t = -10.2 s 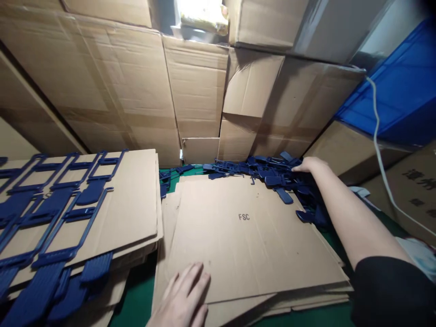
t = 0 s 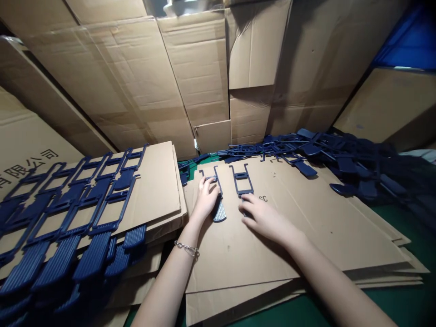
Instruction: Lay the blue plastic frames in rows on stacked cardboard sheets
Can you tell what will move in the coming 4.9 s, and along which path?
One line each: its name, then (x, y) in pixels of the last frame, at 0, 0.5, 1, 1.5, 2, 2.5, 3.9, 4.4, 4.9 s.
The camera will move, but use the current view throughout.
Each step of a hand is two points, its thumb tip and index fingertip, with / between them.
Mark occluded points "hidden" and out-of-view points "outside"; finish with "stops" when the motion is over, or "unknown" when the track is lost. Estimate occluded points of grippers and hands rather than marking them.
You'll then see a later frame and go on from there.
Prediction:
blue plastic frame with ribbed tab: (214, 193) (212, 190) (207, 190) (200, 188) stops
blue plastic frame with ribbed tab: (243, 189) (244, 191) (226, 189) (224, 192) (224, 192) (224, 192) hidden hidden hidden
large bunch of blue plastic frames: hidden hidden hidden (286, 152) (277, 151) (263, 140) (218, 173) (216, 173) (207, 175)
left hand: (217, 187)/(215, 179) (221, 195)/(225, 188) (223, 191)/(221, 181) (224, 191)/(222, 185) (224, 192)/(222, 186) (228, 186)/(222, 168) (221, 160)/(219, 171) (215, 157)/(214, 166) (197, 159)/(197, 162)
right hand: (245, 215)/(239, 209) (245, 219)/(240, 204) (233, 220)/(223, 207) (278, 160)/(281, 147) (289, 150)/(285, 151) (274, 144)/(274, 145) (278, 162)/(272, 156) (352, 198)/(344, 193) unknown

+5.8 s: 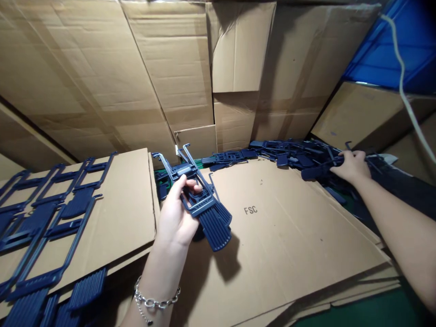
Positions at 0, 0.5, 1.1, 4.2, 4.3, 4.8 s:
large bunch of blue plastic frames: (198, 195) (207, 197) (216, 218) (183, 198) stops
blue plastic frame with tab: (344, 163) (316, 146) (220, 230) hidden hidden hidden
small bunch of blue plastic frames: hidden hidden hidden hidden (303, 150) (281, 158)
left hand: (186, 178)/(187, 182) (197, 177)/(199, 180) (233, 204)/(233, 196) (171, 170)/(173, 177) (171, 171)/(174, 178) (177, 171)/(180, 178)
right hand: (329, 166)/(338, 156) (317, 144)/(317, 123) (220, 201)/(195, 169) unknown

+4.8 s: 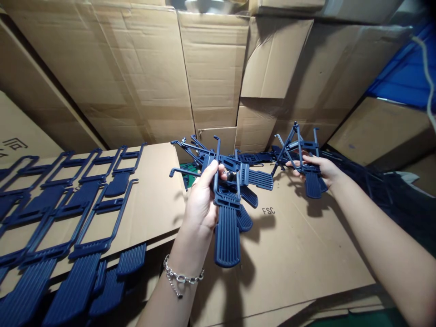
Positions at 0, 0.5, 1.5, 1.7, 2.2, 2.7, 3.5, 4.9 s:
blue plastic frame with ribbed tab: (209, 197) (209, 197) (209, 197) (209, 197) (209, 197) (209, 197) (205, 210) (208, 220)
blue plastic frame with smooth tab: hidden hidden (280, 204) (269, 200) (275, 217) (252, 207) (256, 212) (252, 204)
large bunch of blue plastic frames: (223, 186) (227, 177) (240, 179) (232, 179) (158, 143) (103, 137) (119, 145) (134, 145)
small bunch of blue plastic frames: (303, 162) (309, 175) (271, 189) hidden hidden hidden hidden hidden
left hand: (217, 161)/(221, 167) (243, 171)/(240, 170) (260, 179)/(259, 176) (248, 178)/(244, 174) (194, 158)/(171, 145) (154, 159)/(104, 133) (163, 158)/(135, 141) (175, 160)/(153, 147)
right hand: (301, 159)/(295, 155) (309, 165)/(280, 157) (264, 192)/(252, 169) (258, 189)/(253, 184) (275, 206)/(272, 196) (238, 217)/(240, 196) (192, 234)/(197, 212) (250, 221)/(244, 203)

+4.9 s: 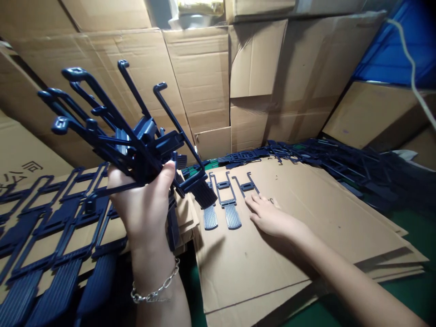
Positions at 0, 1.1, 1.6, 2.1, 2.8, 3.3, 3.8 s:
blue plastic frame with smooth tab: hidden (246, 177) (309, 182) (283, 195) (268, 191) stops
large bunch of blue plastic frames: (136, 153) (195, 165) (188, 155) (190, 156) (188, 156) (181, 156) hidden
tangled bunch of blue plastic frames: hidden hidden hidden hidden (279, 149) (285, 147) (321, 116)
left hand: (173, 162)/(152, 152) (217, 168)/(206, 160) (205, 169)/(202, 165) (210, 163)/(198, 164) (201, 170)/(206, 168) (201, 163)/(190, 162) unknown
right hand: (252, 213)/(244, 198) (263, 205)/(256, 180) (318, 203)/(296, 187) (282, 214)/(288, 198) (272, 155)/(279, 147) (287, 154)/(288, 153) (334, 130)/(328, 130)

